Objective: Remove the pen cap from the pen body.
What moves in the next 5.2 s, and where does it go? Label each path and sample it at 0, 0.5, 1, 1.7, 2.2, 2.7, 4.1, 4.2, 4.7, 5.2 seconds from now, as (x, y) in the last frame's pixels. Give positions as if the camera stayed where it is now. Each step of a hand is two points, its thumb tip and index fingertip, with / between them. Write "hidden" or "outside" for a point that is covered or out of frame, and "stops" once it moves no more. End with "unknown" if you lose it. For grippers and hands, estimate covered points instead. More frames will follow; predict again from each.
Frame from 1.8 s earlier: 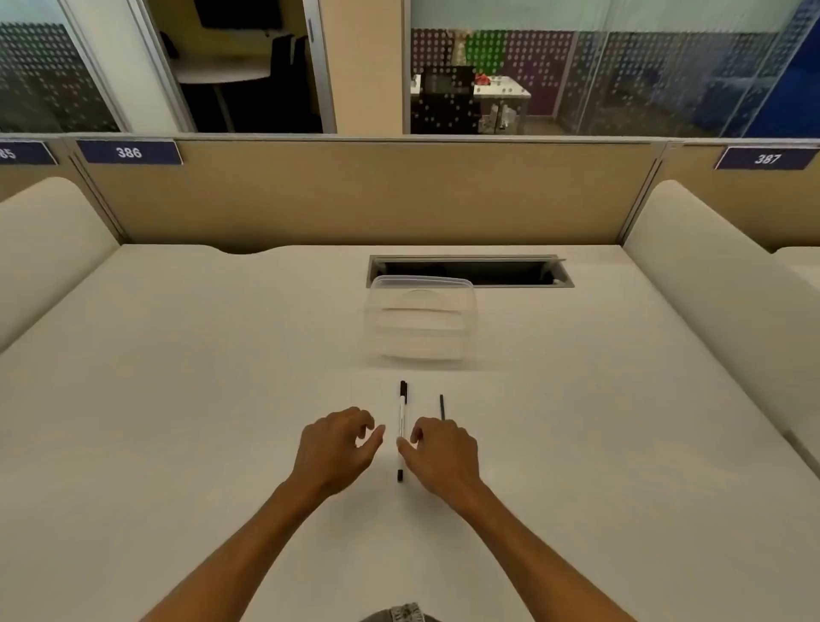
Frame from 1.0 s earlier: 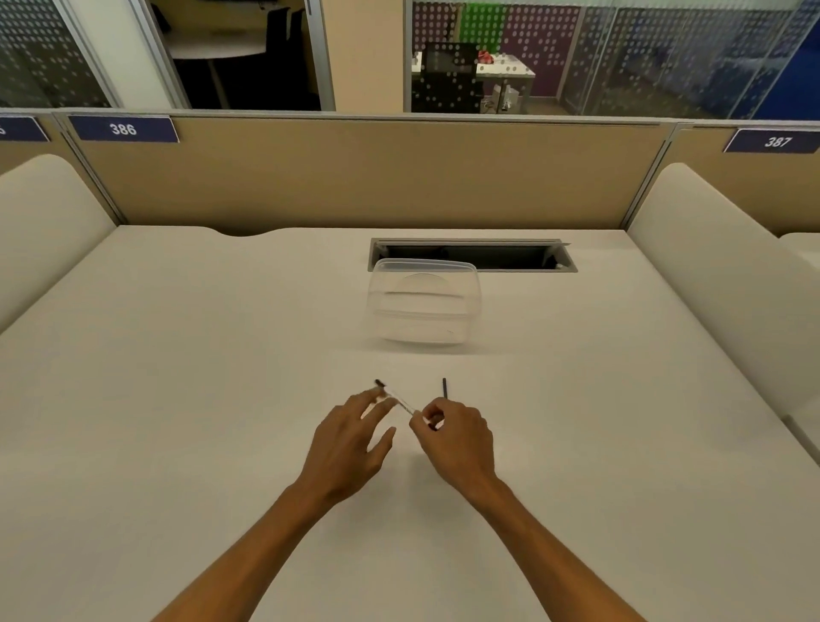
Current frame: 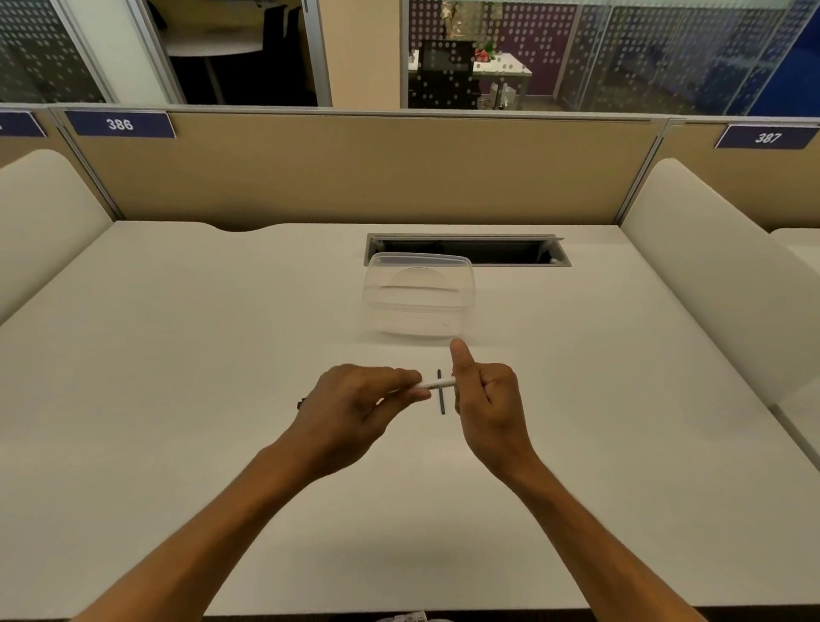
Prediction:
white pen with black top: (382, 392) (385, 380) (380, 365) (367, 339) (379, 336) (369, 323) (372, 325) (368, 324) (369, 363) (361, 336)
left hand: (423, 388)/(419, 388) (424, 380)/(421, 383) (421, 363)/(415, 374) (408, 361)/(399, 349) (423, 335)/(421, 350) (422, 332)/(409, 338) (417, 347)/(405, 337) (406, 345)/(397, 333) (417, 352)/(406, 380) (406, 352)/(392, 340)
right hand: (454, 344)/(470, 406) (456, 330)/(464, 386) (451, 317)/(458, 385) (445, 317)/(446, 360) (455, 299)/(462, 347) (451, 294)/(456, 353) (462, 301)/(463, 359) (449, 308)/(459, 358) (452, 318)/(462, 367) (440, 319)/(456, 363)

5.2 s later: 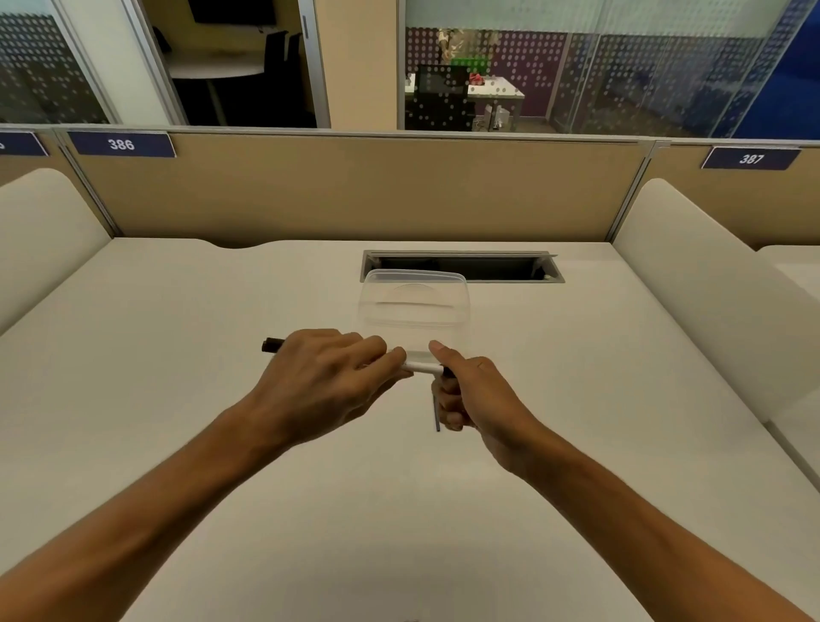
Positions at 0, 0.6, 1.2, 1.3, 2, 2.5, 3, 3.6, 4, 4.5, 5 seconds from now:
white pen with black top: (356, 358) (373, 382) (372, 378) (363, 399) (346, 390) (345, 386) (363, 369) (340, 350) stops
short black pen end cap: (448, 372) hidden hidden hidden hidden hidden hidden (428, 350) (431, 353) (431, 352) (426, 347)
left hand: (400, 374)/(387, 362) (419, 382)/(422, 397) (417, 364)/(413, 389) (409, 385)/(400, 419) (424, 392)/(438, 366) (427, 370)/(442, 376) (416, 373)/(438, 380) (397, 348)/(411, 344) (397, 355)/(411, 346) (398, 361)/(399, 357) (395, 356)/(394, 351)
right hand: (435, 340)/(450, 384) (451, 334)/(465, 385) (439, 327)/(460, 394) (435, 348)/(449, 397) (431, 333)/(434, 397) (431, 335)/(437, 404) (426, 346)/(426, 395) (431, 351)/(427, 350) (443, 332)/(430, 376) (451, 332)/(430, 359) (435, 339)/(424, 339)

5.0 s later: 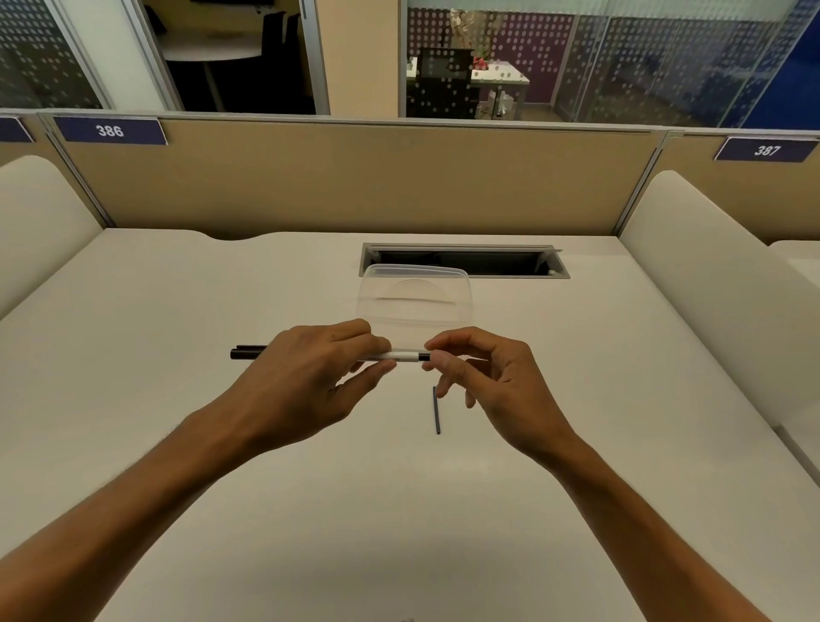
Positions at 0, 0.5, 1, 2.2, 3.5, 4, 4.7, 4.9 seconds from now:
short black pen end cap: (428, 357) (431, 350) (427, 347) stops
right hand: (437, 348)/(425, 348) (441, 334)/(429, 352) (438, 334)/(427, 365) (431, 328)/(418, 361) (434, 335)/(425, 355) (437, 329)/(424, 355) (430, 337)/(422, 343) (438, 327)/(423, 351)

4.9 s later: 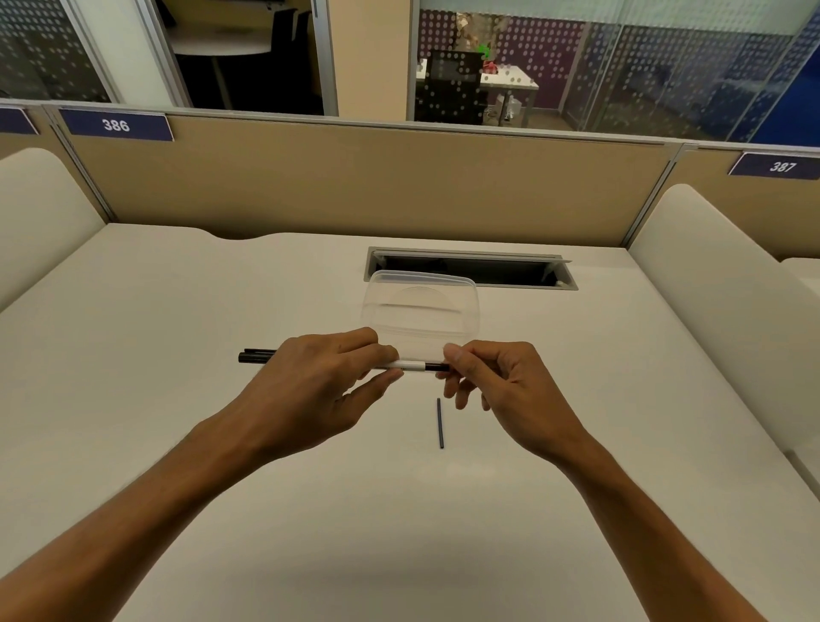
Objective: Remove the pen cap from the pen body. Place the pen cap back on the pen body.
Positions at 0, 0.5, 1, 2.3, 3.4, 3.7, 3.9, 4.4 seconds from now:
white pen with black top: (340, 362) (336, 369) (311, 385) (303, 393) (335, 403) (381, 398) (396, 391) (378, 399)
short black pen end cap: (437, 367) (431, 377) (417, 404) (390, 425) stops
left hand: (395, 376)/(397, 368) (389, 385)/(390, 377) (367, 392)/(369, 390) (357, 394)/(359, 393) (344, 399)/(352, 378) (317, 414)/(312, 384) (312, 453)/(302, 413) (310, 464)/(299, 420)
right hand: (451, 348)/(434, 372) (442, 381)/(441, 376) (426, 413)/(427, 414) (396, 375)/(397, 377) (382, 410)/(384, 403) (387, 415)/(388, 417) (391, 403)/(389, 409) (364, 422)/(368, 420)

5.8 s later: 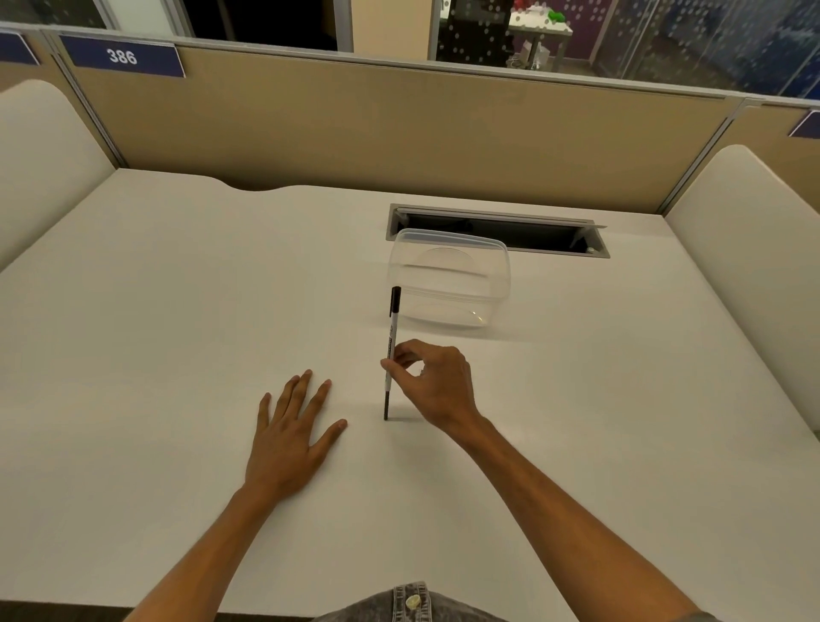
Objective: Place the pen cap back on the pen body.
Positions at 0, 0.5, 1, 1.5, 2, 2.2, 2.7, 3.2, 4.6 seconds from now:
white pen with black top: (391, 341) (391, 313) (409, 342) (384, 414) (355, 421) (352, 425) (357, 417) (367, 392) (370, 387)
thin blue pen refill: (387, 404) (387, 389) (387, 388) (387, 388) (387, 388) (387, 388) (393, 344) (440, 253) (439, 267)
left hand: (338, 422)/(325, 379) (336, 422)/(323, 378) (339, 422)/(324, 380) (376, 421)/(377, 389) (350, 419)/(352, 417) (349, 422)/(351, 421) (351, 417)/(356, 412) (361, 391)/(366, 387) (365, 393)/(370, 382)
right hand: (386, 357)/(392, 357) (384, 332)/(391, 332) (407, 364)/(414, 365) (396, 418)/(399, 411) (394, 377)/(395, 381) (385, 376)/(394, 383) (394, 350)/(397, 358) (442, 245)/(448, 244) (468, 379)/(469, 385)

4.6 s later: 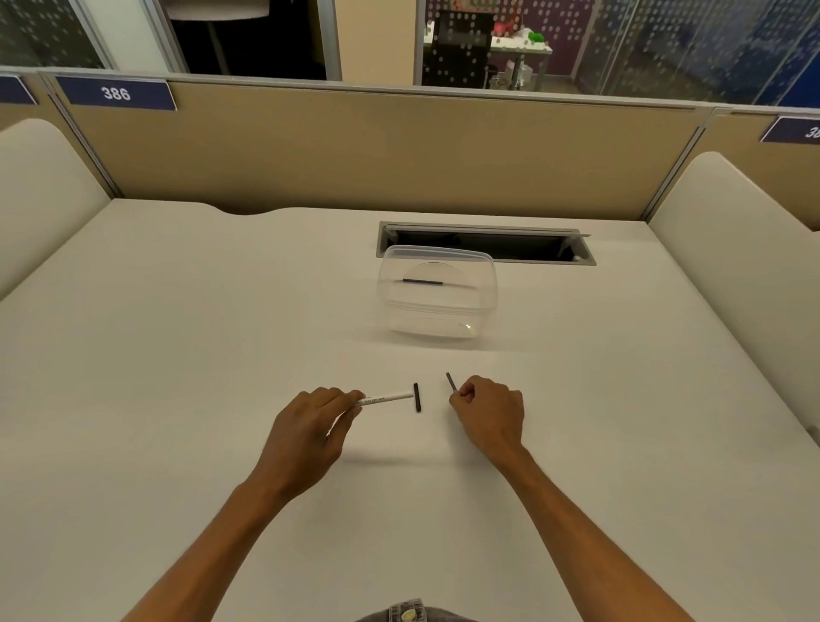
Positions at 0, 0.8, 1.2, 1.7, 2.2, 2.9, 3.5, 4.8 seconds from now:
short black pen end cap: (418, 398) (418, 398) (418, 398) (418, 398) (418, 398) (414, 393) (433, 374) (434, 384)
thin blue pen refill: (455, 387) (449, 386) (444, 387) (435, 375) hidden hidden hidden hidden
left hand: (355, 409)/(361, 398) (358, 403)/(367, 391) (362, 405)/(369, 394) (369, 406)/(378, 396) (367, 406)/(377, 399) (364, 408)/(373, 397) (358, 400)/(367, 394) (369, 407)/(375, 405)
right hand: (460, 391)/(461, 397) (457, 388)/(452, 387) (451, 385)/(447, 384) (440, 376)/(454, 367) (443, 373)/(427, 374) (418, 389)/(423, 397) (444, 377)/(441, 375) (441, 383)/(436, 380)

